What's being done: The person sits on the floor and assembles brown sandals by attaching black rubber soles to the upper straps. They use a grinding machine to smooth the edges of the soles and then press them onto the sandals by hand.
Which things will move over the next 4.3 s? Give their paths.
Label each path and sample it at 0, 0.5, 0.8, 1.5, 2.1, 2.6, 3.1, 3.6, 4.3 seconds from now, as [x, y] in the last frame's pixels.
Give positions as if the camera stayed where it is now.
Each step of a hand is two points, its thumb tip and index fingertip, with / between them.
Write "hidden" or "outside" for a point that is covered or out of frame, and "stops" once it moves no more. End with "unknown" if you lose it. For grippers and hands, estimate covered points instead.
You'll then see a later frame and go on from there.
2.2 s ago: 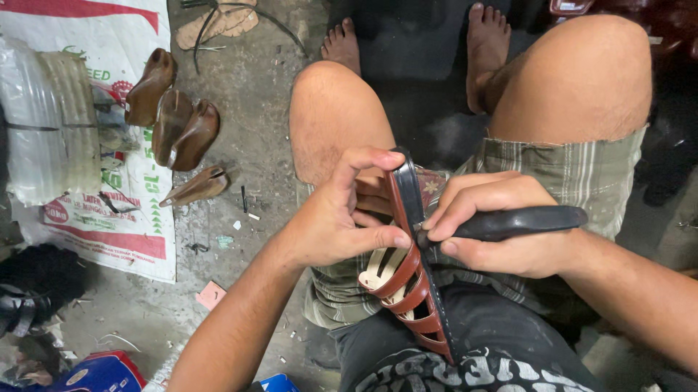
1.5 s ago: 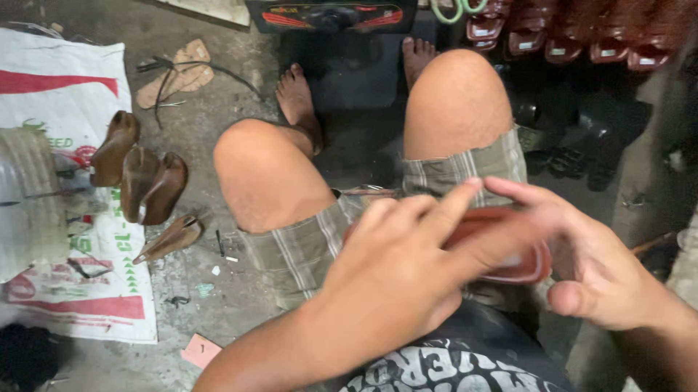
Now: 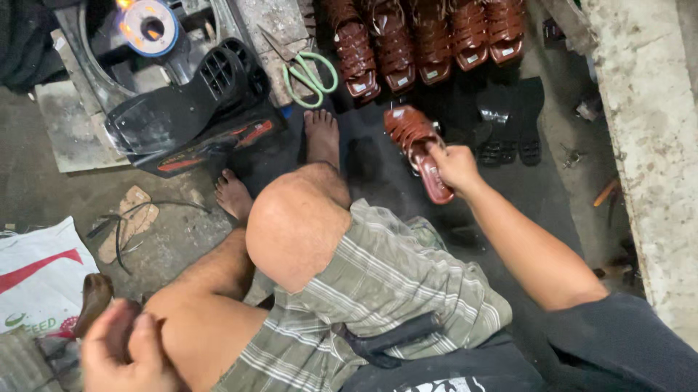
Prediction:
brown strappy sandal: [419, 150] [377, 154] [373, 150] outside [364, 0] [371, 6] [320, 12] stops
black rubber sole: [180, 107] [180, 107] [180, 107] [180, 107] [180, 107] [180, 107] [180, 107] [224, 92] [158, 127]
left hand: [135, 322]/[123, 316] [138, 330]/[147, 327] [150, 317]/[157, 315] [175, 303]/[178, 304] [186, 292]/[190, 294] [194, 281]/[190, 278] [214, 200]/[173, 169] [226, 114]/[197, 65] [162, 138]/[112, 103]
right hand: [426, 143]/[432, 163] [396, 164]/[406, 158] [366, 166]/[371, 126] outside [371, 3]/outside [371, 45]/[365, 42] [340, 75]/[337, 60] [263, 106]/[220, 66] [218, 127]/[201, 76]

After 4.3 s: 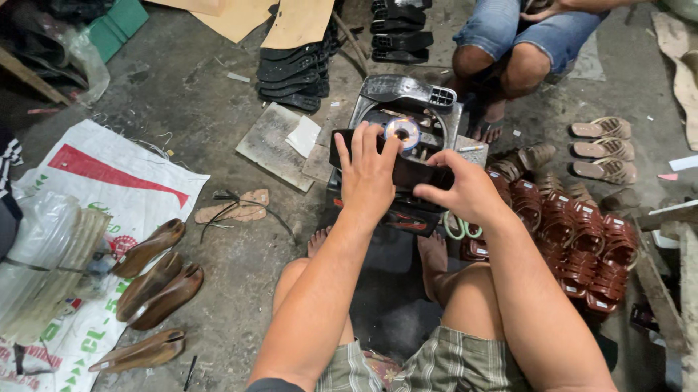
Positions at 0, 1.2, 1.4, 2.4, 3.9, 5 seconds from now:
black rubber sole: [401, 169] [429, 138] [428, 156] [438, 250] hidden [489, 343]
brown strappy sandal upper: hidden hidden hidden hidden [504, 258] [415, 133]
left hand: [384, 176]/[397, 145] [400, 175]/[395, 153] [403, 189]/[400, 167] [391, 239]/[394, 236] [548, 335]/[501, 228] [456, 262]/[435, 228]
right hand: [420, 192]/[434, 165] [452, 163]/[462, 133] [455, 175]/[461, 147] outside [554, 302]/[556, 263] [432, 128]/[430, 114]

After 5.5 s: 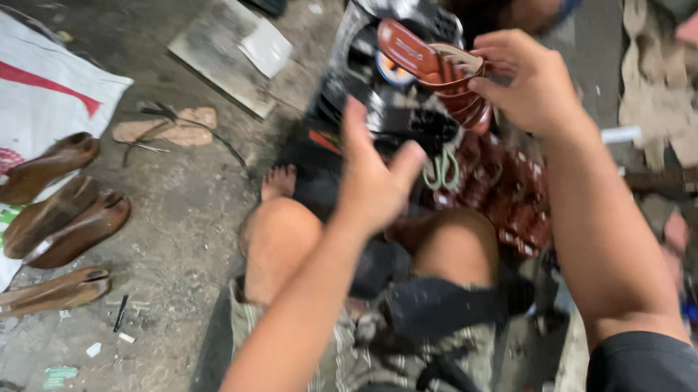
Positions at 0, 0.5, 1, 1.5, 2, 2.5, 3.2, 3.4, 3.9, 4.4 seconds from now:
black rubber sole: [458, 307] [450, 310] [581, 376] outside outside outside outside outside [420, 322] [423, 331]
brown strappy sandal upper: [436, 74] [417, 342] [397, 342] [408, 360] [408, 369] [395, 387] [409, 329] [413, 314] [421, 283] [395, 310]
left hand: [423, 154]/[365, 96] [409, 299]/[409, 253] [382, 320]/[379, 271] [363, 344]/[395, 291] [385, 380]/[417, 319] [392, 391]/[422, 328] outside/[414, 327] [424, 386]/[407, 314] [334, 346]/[292, 276] [408, 384]/[370, 301]
right hand: [475, 88]/[478, 51] [477, 314]/[485, 292] [598, 331]/[610, 310] outside/[439, 369] [443, 379]/[436, 333] [443, 380]/[436, 335] [424, 382]/[414, 344] [421, 382]/[409, 340] [482, 333]/[483, 313] [449, 309]/[449, 288]

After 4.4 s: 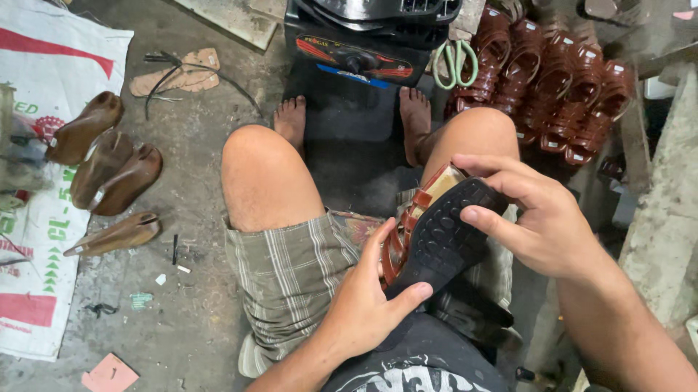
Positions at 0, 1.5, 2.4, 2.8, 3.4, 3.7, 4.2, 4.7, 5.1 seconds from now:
black rubber sole: [442, 242] [431, 259] [414, 226] [453, 215] [417, 217] [421, 217] [430, 213] [564, 267] [535, 243]
brown strappy sandal upper: [412, 223] [430, 199] [431, 224] [432, 235] [365, 221] [361, 216] [428, 222] [590, 312] [513, 277]
left hand: [427, 292]/[389, 218] [425, 221]/[420, 187] [356, 177]/[356, 156] [421, 237]/[408, 204] [462, 237]/[463, 222] [466, 235]/[460, 224] [456, 227]/[450, 216] [526, 267]/[532, 247] [486, 315]/[485, 266]
right hand: [469, 218]/[469, 196] [451, 221]/[450, 205] [490, 256]/[478, 198] [472, 241]/[486, 209] [473, 239]/[479, 211] [479, 243]/[482, 216] [502, 242]/[487, 216] [651, 336]/[626, 279] [533, 340]/[529, 278]

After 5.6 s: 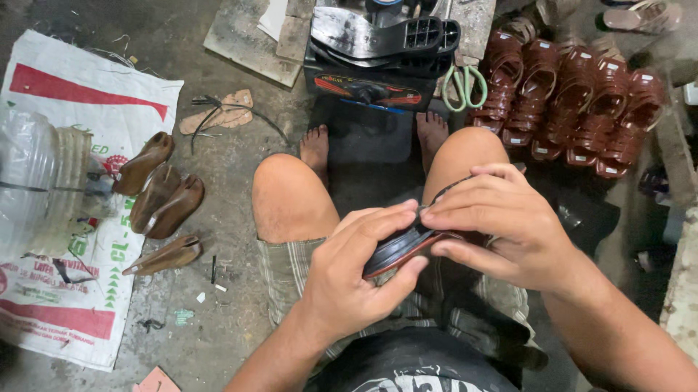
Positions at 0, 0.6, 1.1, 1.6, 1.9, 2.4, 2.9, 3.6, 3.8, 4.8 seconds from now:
black-handled hammer: [471, 319] [471, 319] [471, 319] [471, 319] [471, 319] [479, 342] [496, 324] [471, 325] [468, 313] [465, 295]
black rubber sole: [425, 226] [420, 194] [408, 185] [399, 178] [394, 174] [389, 289] [393, 280] [395, 274] [393, 278] [401, 275]
brown strappy sandal upper: [417, 246] [439, 202] [410, 213] [408, 239] [398, 218] [372, 283] [377, 275] [377, 269] [375, 272] [383, 270]
left hand: [415, 268]/[399, 223] [363, 233]/[361, 204] [350, 221]/[374, 197] [382, 224]/[392, 211] [358, 213]/[341, 170] [388, 291]/[359, 210] [389, 331]/[378, 206] [392, 327]/[378, 207] [388, 319]/[378, 211] [396, 308]/[390, 213]
right hand: [440, 250]/[435, 219] [451, 247]/[469, 222] [452, 235]/[432, 220] [440, 246]/[435, 237] [445, 237]/[443, 215] [477, 330]/[455, 297] [457, 332]/[449, 312] [431, 337]/[423, 325] [432, 327]/[426, 317] [429, 310]/[424, 300]

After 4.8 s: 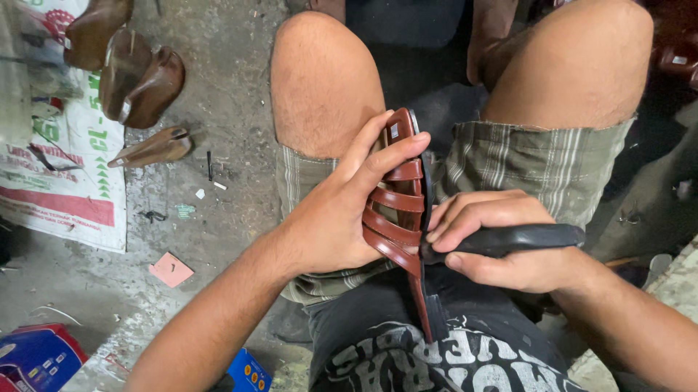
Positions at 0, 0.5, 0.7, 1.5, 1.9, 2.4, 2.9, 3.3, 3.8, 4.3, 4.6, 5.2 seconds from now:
black-handled hammer: [496, 240] [497, 241] [505, 247] [510, 210] [505, 219] [510, 203] [514, 206] [509, 203] [559, 220] [562, 273] [582, 281] [578, 302]
black rubber sole: [426, 226] [422, 238] [423, 240] [421, 243] [422, 246] [419, 251] [423, 258] [423, 255] [450, 218] [451, 231] [467, 250] [469, 271]
brown strappy sandal upper: [401, 218] [395, 227] [396, 226] [395, 229] [394, 233] [391, 238] [395, 245] [395, 243] [414, 217] [421, 237] [435, 256] [435, 263]
left hand: [412, 260]/[421, 139] [412, 252]/[407, 135] [410, 247]/[408, 140] [408, 234]/[415, 139] [411, 225]/[397, 116] [400, 210]/[398, 114] [409, 226]/[410, 125] [415, 227]/[410, 124] [437, 229]/[442, 127] [443, 246]/[456, 180] [452, 257]/[467, 214] [464, 324]/[492, 227]
right hand: [452, 261]/[448, 250] [449, 252]/[449, 241] [456, 253]/[453, 242] [460, 233]/[449, 220] [456, 233]/[454, 218] [458, 221]/[452, 209] [464, 227]/[459, 217] [457, 227]/[448, 216] [495, 226]/[492, 212] [491, 267]/[490, 254] [515, 283]/[512, 268] [520, 317]/[516, 303]

